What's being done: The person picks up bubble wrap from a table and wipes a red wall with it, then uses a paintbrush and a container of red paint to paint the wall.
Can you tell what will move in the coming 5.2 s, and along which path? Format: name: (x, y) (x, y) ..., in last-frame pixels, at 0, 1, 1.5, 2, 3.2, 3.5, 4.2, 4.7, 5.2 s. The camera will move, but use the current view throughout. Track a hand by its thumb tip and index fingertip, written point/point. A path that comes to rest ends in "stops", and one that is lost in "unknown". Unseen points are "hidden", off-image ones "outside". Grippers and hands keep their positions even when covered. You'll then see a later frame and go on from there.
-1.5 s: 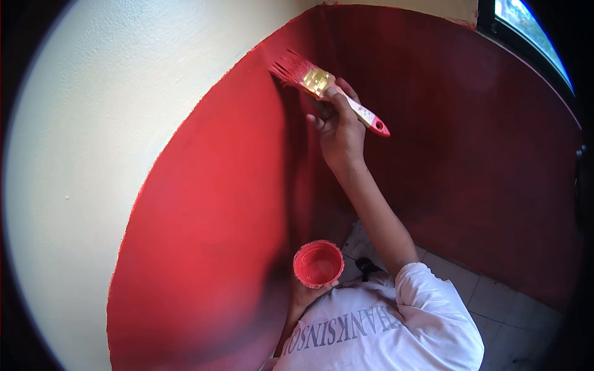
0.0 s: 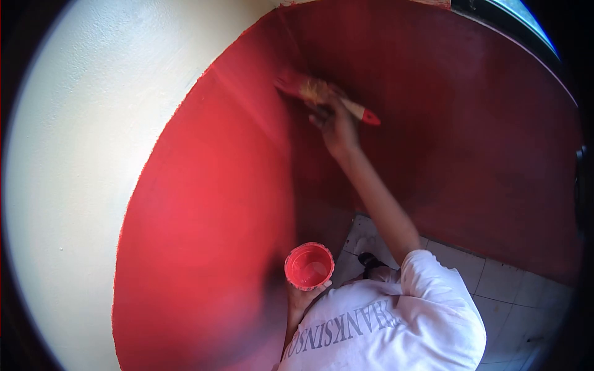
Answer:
paintbrush with red-tipped wooden handle: (325, 96) (311, 49) (338, 132) (369, 193) (290, 264) (301, 268) (333, 275) (333, 269) (335, 263)
left hand: (330, 282)/(311, 256) (329, 282)/(311, 255) (329, 283)/(313, 258) (328, 283)/(311, 256) (324, 272)/(295, 245) (310, 281)/(299, 248) (327, 275)/(292, 246) (324, 272)/(288, 246) (322, 274)/(295, 244)
right hand: (329, 98)/(330, 89) (315, 51)/(320, 44) (339, 135)/(340, 128) (368, 192)/(370, 187) (295, 272)/(288, 263) (301, 278)/(296, 268) (327, 280)/(332, 276) (331, 274)/(338, 267) (331, 270)/(336, 261)

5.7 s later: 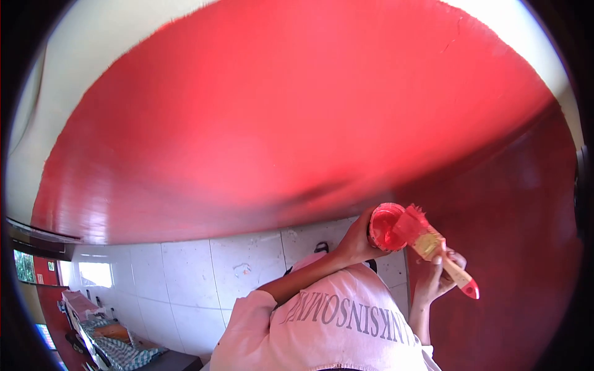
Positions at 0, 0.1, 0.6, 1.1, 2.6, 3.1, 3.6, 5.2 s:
paintbrush with red-tipped wooden handle: (436, 250) (418, 250) (415, 250) (412, 243) (406, 248) (377, 272) (290, 335) (179, 226)
small red paint container: (389, 227) (390, 230) (387, 231) (379, 229) (378, 266) (349, 298) (263, 356) (200, 308)
left hand: (393, 251)/(384, 208) (391, 249)/(384, 211) (392, 250)/(389, 214) (386, 249)/(375, 205) (395, 276)/(363, 256) (367, 305)/(335, 287) (283, 362)/(251, 349) (217, 317)/(189, 302)
right hand: (425, 254)/(435, 250) (422, 254)/(432, 250) (417, 253)/(428, 249) (420, 242)/(428, 239) (411, 248)/(414, 237) (383, 272)/(383, 260) (297, 336)/(289, 329) (183, 222)/(170, 221)

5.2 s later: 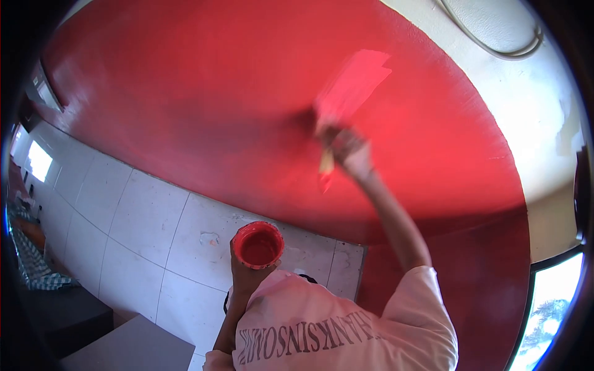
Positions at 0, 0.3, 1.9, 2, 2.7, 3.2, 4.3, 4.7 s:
paintbrush with red-tipped wooden handle: (328, 147) (351, 128) (436, 114) (421, 121) (344, 189) (355, 190) (380, 198) (398, 194)
small red paint container: (258, 246) (251, 238) (272, 229) (274, 228) (283, 224) (288, 219) (298, 224) (300, 223)
left hand: (277, 263)/(248, 234) (271, 255)/(241, 225) (291, 246)/(264, 218) (294, 245)/(267, 216) (304, 242)/(276, 212) (308, 238)/(280, 207) (316, 242)/(290, 212) (318, 243)/(294, 213)
right hand: (333, 146)/(327, 137) (345, 128)/(344, 120) (400, 126)/(400, 125) (390, 133)/(394, 130) (353, 181)/(348, 174) (365, 183)/(360, 179) (388, 193)/(384, 184) (402, 195)/(399, 186)

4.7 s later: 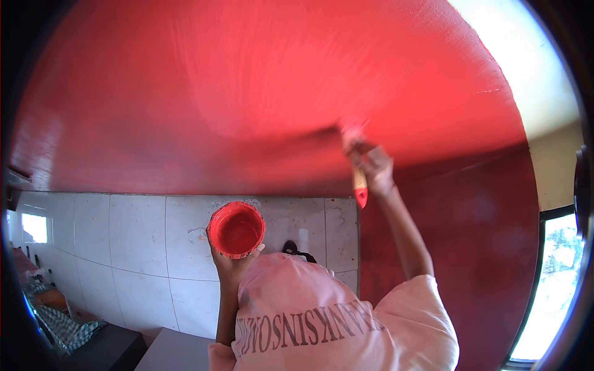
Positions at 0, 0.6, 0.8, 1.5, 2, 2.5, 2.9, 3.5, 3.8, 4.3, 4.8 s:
paintbrush with red-tipped wooden handle: (355, 160) (352, 175) (452, 120) (477, 117) (388, 155) (340, 176) (426, 75) (363, 131) (344, 134) (407, 74) (316, 141)
small red paint container: (236, 230) (244, 230) (237, 230) (239, 231) (247, 238) (260, 250) (252, 245) (239, 236) stops
left hand: (262, 247)/(226, 220) (269, 246)/(233, 217) (261, 247)/(226, 218) (262, 249)/(231, 218) (273, 256)/(240, 226) (287, 263)/(254, 239) unknown
right hand: (362, 159)/(354, 150) (360, 168)/(352, 160) (444, 105)/(449, 105) (456, 109)/(460, 104) (384, 151)/(374, 142) (345, 177)/(336, 169) (402, 71)/(398, 55) (358, 128)/(346, 119) (346, 131)/(337, 124) (395, 57)/(398, 52) (318, 129)/(308, 125)

